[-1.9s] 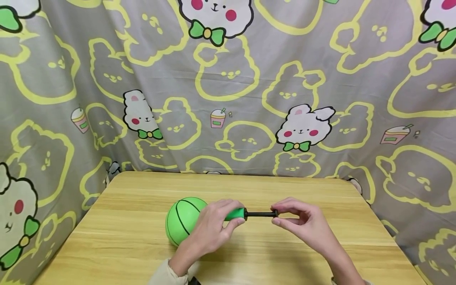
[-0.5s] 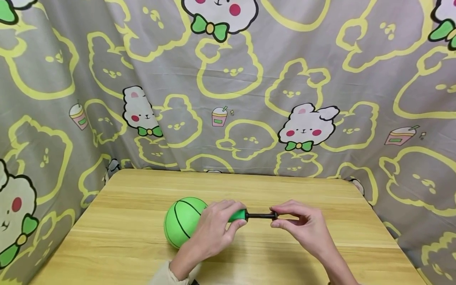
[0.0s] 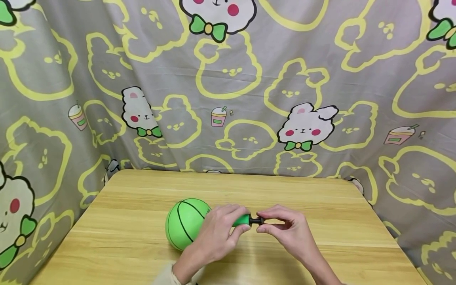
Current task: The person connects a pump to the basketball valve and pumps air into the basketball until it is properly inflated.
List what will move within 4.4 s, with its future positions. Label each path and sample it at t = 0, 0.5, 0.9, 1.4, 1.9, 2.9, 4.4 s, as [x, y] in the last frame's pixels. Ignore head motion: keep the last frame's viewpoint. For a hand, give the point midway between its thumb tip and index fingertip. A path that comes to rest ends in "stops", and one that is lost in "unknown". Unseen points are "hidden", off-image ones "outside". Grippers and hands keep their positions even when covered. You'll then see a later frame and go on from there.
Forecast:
right hand: [260, 223] [265, 225] [277, 224] [293, 220] [291, 219] [259, 224] [295, 219]

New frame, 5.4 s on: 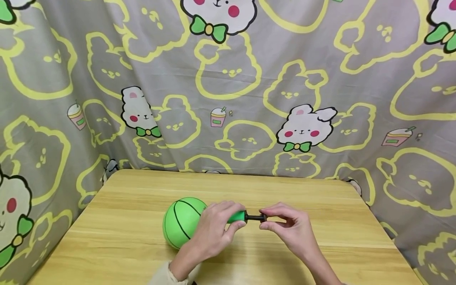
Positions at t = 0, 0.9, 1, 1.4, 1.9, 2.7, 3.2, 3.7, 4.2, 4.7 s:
green mini basketball: [186, 223] [193, 219] [198, 222] [201, 223] [209, 221] stops
green hand pump with black plunger: [237, 216] [240, 216] [242, 216] [248, 218] [254, 220] [253, 221] [255, 223] [258, 223] stops
left hand: [248, 219] [231, 210] [219, 210] [211, 215] [222, 213] [223, 213] [223, 215] stops
right hand: [262, 221] [267, 219] [269, 218] [270, 219] [257, 224] [232, 223] [235, 225] [236, 227] [239, 227] [234, 227]

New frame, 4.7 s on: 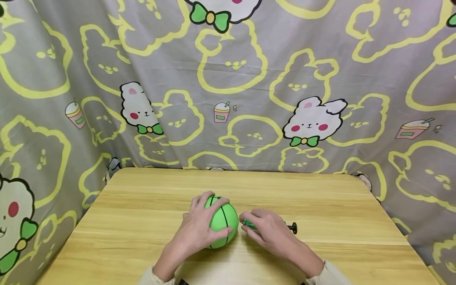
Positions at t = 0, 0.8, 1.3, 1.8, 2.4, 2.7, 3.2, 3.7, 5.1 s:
green hand pump with black plunger: [266, 226] [270, 223] [272, 225] [297, 227] [286, 224] [281, 226] stops
left hand: [231, 217] [232, 219] [232, 219] [225, 212] [226, 214] [223, 214] [220, 209] [220, 211] [227, 215]
right hand: [241, 227] [245, 226] [248, 227] [270, 222] [276, 220] [272, 215] [278, 223] [281, 226] [281, 228]

